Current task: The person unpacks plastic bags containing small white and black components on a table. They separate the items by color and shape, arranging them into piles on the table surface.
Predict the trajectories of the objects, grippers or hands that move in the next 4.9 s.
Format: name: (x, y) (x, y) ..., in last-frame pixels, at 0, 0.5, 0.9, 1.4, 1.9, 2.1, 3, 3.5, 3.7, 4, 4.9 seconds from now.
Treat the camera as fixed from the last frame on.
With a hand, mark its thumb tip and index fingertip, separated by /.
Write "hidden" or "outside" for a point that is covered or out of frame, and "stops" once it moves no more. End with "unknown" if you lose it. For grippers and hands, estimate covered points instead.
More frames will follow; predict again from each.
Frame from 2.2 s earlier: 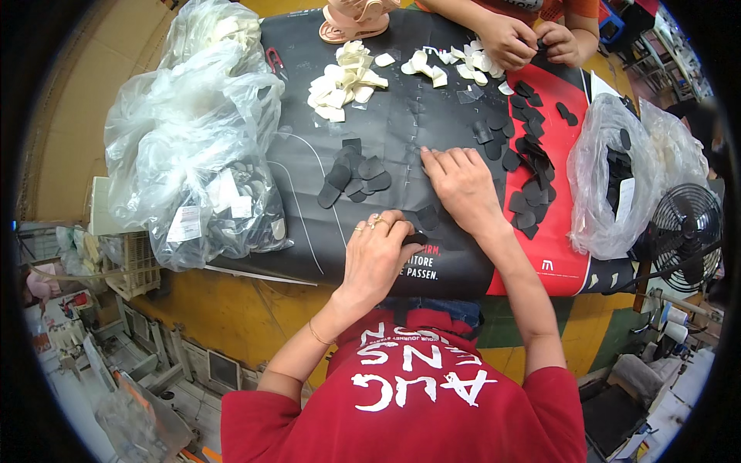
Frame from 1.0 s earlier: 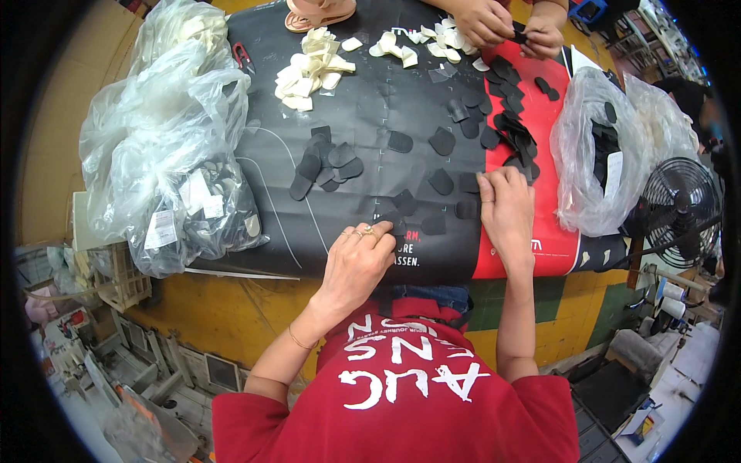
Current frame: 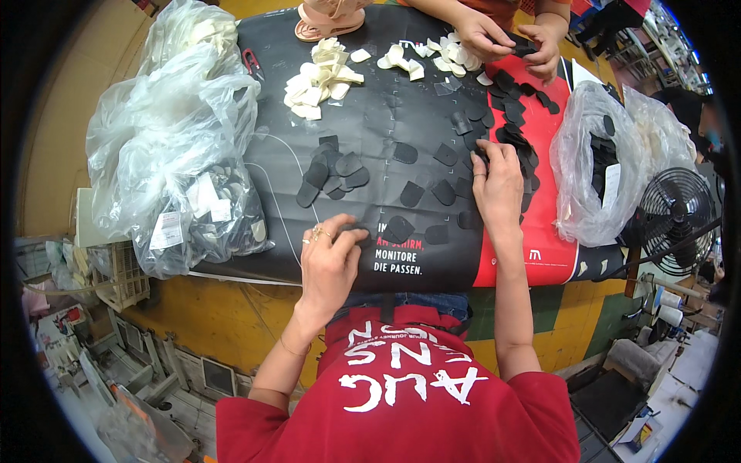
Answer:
bunch of black rounded tabs: (331, 172) (331, 172) (331, 172) (331, 172) (332, 176) (326, 186) (298, 191) (320, 196) (315, 192) (316, 203) (333, 196)
small stack of black tabs: (353, 233) (378, 234) hidden hidden hidden hidden hidden hidden hidden hidden hidden
left hand: (352, 247)/(360, 234) (387, 251)/(385, 230) (392, 255)/(391, 235) (375, 235)/(365, 208) (348, 188)/(328, 154) (345, 191)/(332, 166) (324, 183)/(318, 179) (344, 193)/(337, 193) (343, 189)/(347, 196) (346, 203)/(346, 211) (333, 203)/(329, 179)
right hand: (477, 155)/(481, 145) (446, 157)/(443, 141) (413, 226)/(426, 213) (420, 218)/(437, 210) (353, 177)/(353, 164) (346, 178)/(348, 173) (342, 184)/(337, 173) (367, 173)/(362, 159) (358, 183)/(363, 161) (351, 212)/(354, 190) (364, 185)/(365, 167)

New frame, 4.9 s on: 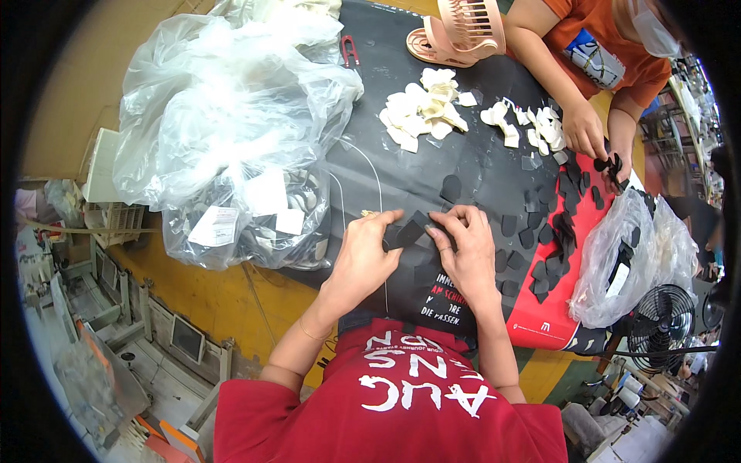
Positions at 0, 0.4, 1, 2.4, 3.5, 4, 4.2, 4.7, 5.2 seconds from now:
bunch of black rounded tabs: (404, 234) (418, 236) (432, 224) (395, 262) (392, 236) (382, 238) (401, 253) (417, 275) (422, 276)
black rounded tab: (452, 188) (451, 186) (468, 185) stops
left hand: (398, 238)/(401, 213) (403, 243)/(423, 203) (416, 234)/(433, 200) (411, 262)/(420, 228) (383, 221)/(398, 226) (367, 218)/(381, 224) (389, 235)/(402, 243) (406, 253)/(418, 263) (409, 254)/(422, 264)
right hand: (432, 229)/(438, 212) (446, 201)/(458, 187) (490, 181)/(497, 173) (448, 254)/(456, 235) (454, 246)/(462, 232) (445, 271)/(452, 253) (449, 268)/(450, 253) (465, 269)/(467, 265) (455, 274)/(459, 267)

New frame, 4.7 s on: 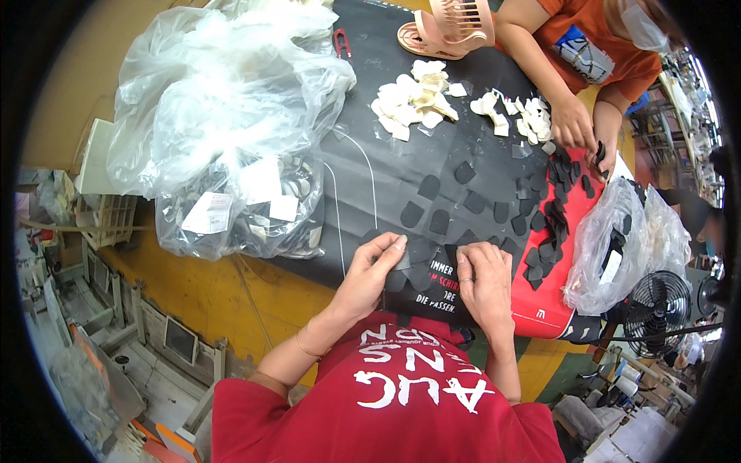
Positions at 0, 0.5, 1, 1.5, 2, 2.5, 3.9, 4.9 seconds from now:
bunch of black rounded tabs: (411, 262) (416, 262) (373, 225) (379, 225) (294, 226) (402, 234) (393, 239) (417, 245)
left hand: (399, 240)/(411, 250) (403, 240)/(416, 250) (353, 205)/(378, 215) (357, 204)/(375, 216) (271, 207)/(296, 200) (410, 234)/(421, 225) (415, 236)/(407, 239) (404, 227)/(427, 229)
right hand: (459, 257)/(460, 252) (449, 261)/(453, 254) (441, 254)/(447, 256) (418, 224)/(417, 225) (437, 255)/(430, 265) (493, 218)/(487, 228) (469, 228)/(469, 222) (434, 245)/(439, 238)

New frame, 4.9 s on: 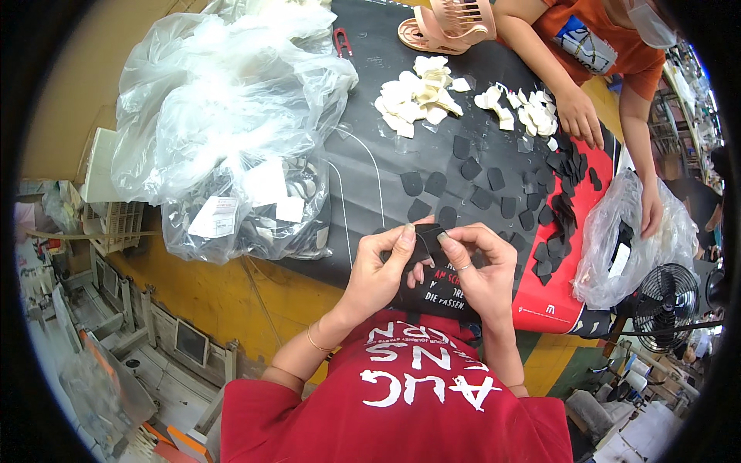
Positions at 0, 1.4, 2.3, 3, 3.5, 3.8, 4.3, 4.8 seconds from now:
bunch of black rounded tabs: (425, 243) (408, 264) (374, 241) (384, 246) (342, 237) (357, 250) (411, 293) (431, 319)
left hand: (410, 225)/(435, 227) (404, 240)/(407, 266) (360, 246)/(376, 260) (405, 240)/(389, 245) (372, 215)/(366, 230) (373, 227)/(379, 236) (376, 265)/(411, 260) (431, 316)/(437, 310)
right hand: (442, 242)/(446, 235) (431, 274)/(425, 271) (402, 222)/(395, 218) (464, 159)/(472, 150) (440, 241)/(442, 223) (413, 271)/(412, 248) (410, 347)/(424, 318) (460, 323)/(457, 317)

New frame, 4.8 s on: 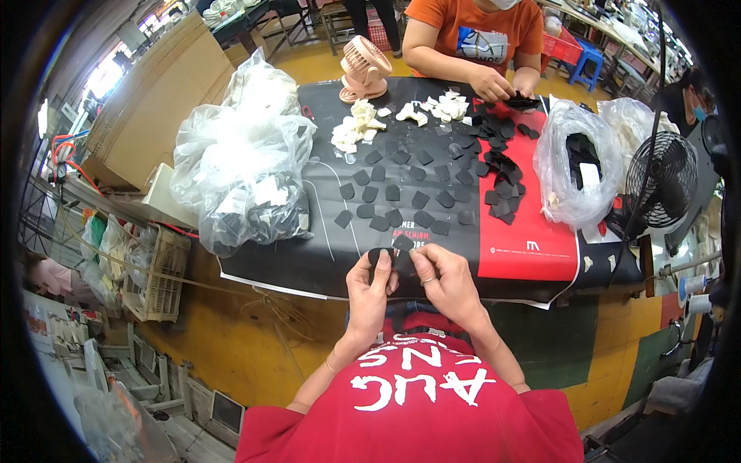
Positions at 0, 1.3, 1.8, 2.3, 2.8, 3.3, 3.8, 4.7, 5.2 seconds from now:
bunch of black rounded tabs: (389, 259) (432, 259) (420, 244) (423, 232) (422, 233) (430, 239) (382, 210) (391, 235) (411, 236)
black rounded tab: hidden hidden hidden hidden hidden hidden hidden (458, 222) (479, 228)
left hand: (385, 252)/(397, 255) (423, 265)/(436, 250) (414, 249)/(422, 232) (416, 240)/(418, 213) (418, 251)/(411, 203) (422, 258)/(421, 215) (373, 229)/(357, 197) (384, 239)/(378, 207) (408, 243)/(384, 204)
right hand: (414, 254)/(416, 258) (463, 230)/(466, 207) (480, 218)/(484, 209) (436, 235)/(431, 225) (431, 250)/(426, 233) (439, 236)/(439, 222) (454, 146)/(454, 147) (469, 222)/(466, 219) (502, 231)/(507, 223)

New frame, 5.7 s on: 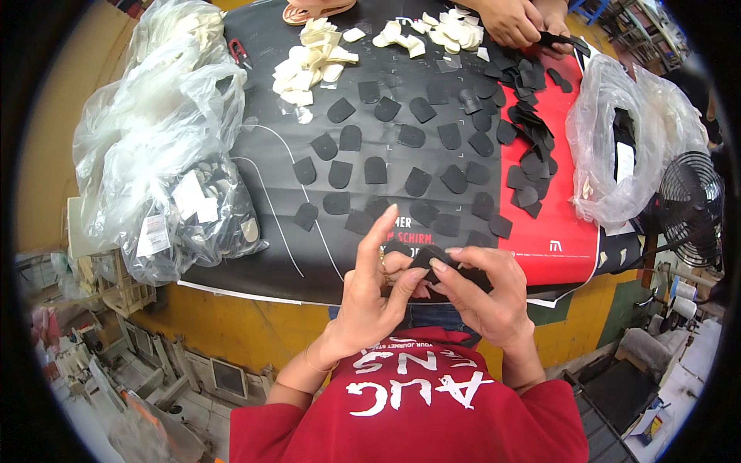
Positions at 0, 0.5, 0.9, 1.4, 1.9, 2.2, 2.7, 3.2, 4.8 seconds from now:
clear labelled bag of black and white pieces: (189, 216) (189, 216) (189, 216) (189, 216) (192, 230) (182, 333) (395, 265) hidden (141, 100)
large crumpled translucent plastic bag: (157, 122) (157, 122) (157, 122) (157, 122) (157, 122) (157, 122) (157, 122) (136, 150) (132, 187)
bunch of black rounded tabs: (433, 262) (421, 267) (342, 251) (343, 244) (343, 244) (343, 244) hidden hidden hidden
left hand: (417, 271)/(385, 207) (416, 275)/(395, 250) (335, 250)/(332, 237) (234, 213)/(175, 201) (124, 225)/(115, 223) (106, 359)/(100, 351) (256, 158)/(196, 44) (114, 135)/(115, 145) (170, 97)/(158, 93)
right hand: (443, 283)/(438, 266) (434, 278)/(434, 265) (437, 239)/(434, 225) (444, 223)/(445, 211) (459, 237)/(462, 228) (400, 367)/(424, 212) (436, 234)/(432, 187) unknown

